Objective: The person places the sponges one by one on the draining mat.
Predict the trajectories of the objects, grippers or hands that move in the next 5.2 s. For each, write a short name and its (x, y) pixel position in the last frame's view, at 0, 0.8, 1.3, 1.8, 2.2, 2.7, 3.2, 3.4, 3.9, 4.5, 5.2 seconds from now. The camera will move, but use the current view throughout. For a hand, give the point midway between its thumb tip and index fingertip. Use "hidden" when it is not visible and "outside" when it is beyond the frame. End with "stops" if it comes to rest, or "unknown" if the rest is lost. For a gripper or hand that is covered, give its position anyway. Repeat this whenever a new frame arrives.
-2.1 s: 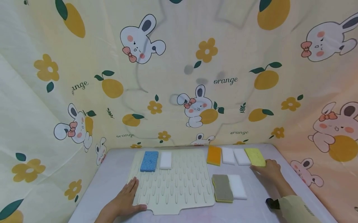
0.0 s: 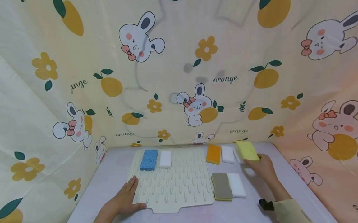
yellow sponge: (247, 151) (232, 151) (219, 152) (208, 153) (202, 153) (194, 154) (186, 154) (184, 154) (182, 155) (181, 156) (180, 158)
right hand: (255, 158) (239, 158) (227, 159) (216, 160) (209, 161) (201, 161) (192, 161) (190, 161) (187, 162) (186, 162) (185, 164)

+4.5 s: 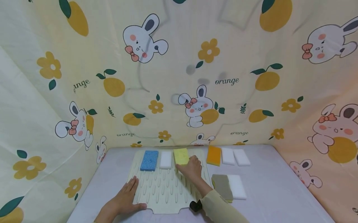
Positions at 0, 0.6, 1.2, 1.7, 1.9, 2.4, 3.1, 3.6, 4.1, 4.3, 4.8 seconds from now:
right hand: (186, 163) (186, 165) (185, 166) (185, 166) (186, 165) (189, 161) (195, 158) (207, 156) (223, 154) (229, 154) (241, 155)

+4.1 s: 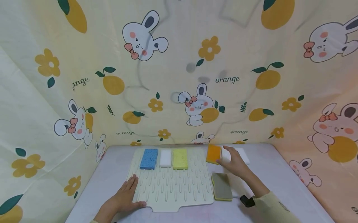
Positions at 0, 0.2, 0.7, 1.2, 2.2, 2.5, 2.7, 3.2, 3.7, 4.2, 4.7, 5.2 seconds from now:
white sponge: (243, 154) (243, 154) (243, 154) (243, 154) (241, 155) (241, 155) (241, 155) (242, 155) (242, 154) (235, 152) (225, 152) (217, 152)
right hand: (223, 153) (229, 153) (241, 154) (247, 157) (246, 160) (247, 160) (246, 161) (247, 161) (247, 159) (239, 158) (230, 157) (222, 157)

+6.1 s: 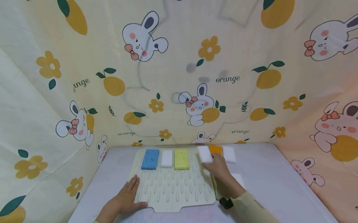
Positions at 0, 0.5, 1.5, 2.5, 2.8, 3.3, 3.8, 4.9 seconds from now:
white sponge: (205, 154) (201, 155) (197, 157) stops
right hand: (209, 160) (205, 161) (202, 162) (202, 163) (203, 162) (211, 163) (223, 167) (242, 183)

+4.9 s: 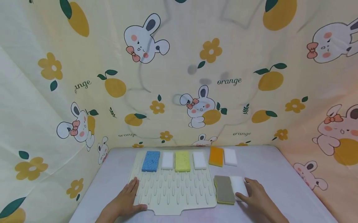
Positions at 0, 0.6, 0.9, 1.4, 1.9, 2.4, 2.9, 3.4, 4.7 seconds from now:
white sponge: (239, 186) (239, 187) (239, 187) (240, 185) (241, 184) (240, 184) (241, 182) (239, 178) (204, 176)
right hand: (243, 186) (243, 190) (243, 190) (245, 189) (246, 191) (246, 191) (247, 189) (244, 183) (209, 182)

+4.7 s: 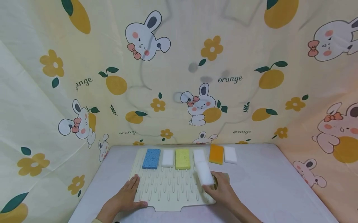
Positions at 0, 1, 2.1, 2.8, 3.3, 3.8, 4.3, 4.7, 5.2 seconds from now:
white sponge: (204, 173) (181, 176) (159, 177) (154, 179) (153, 181) (150, 182) stops
right hand: (209, 179) (185, 182) (164, 183) (160, 186) (161, 189) (160, 191) (160, 192) (162, 189) (168, 184)

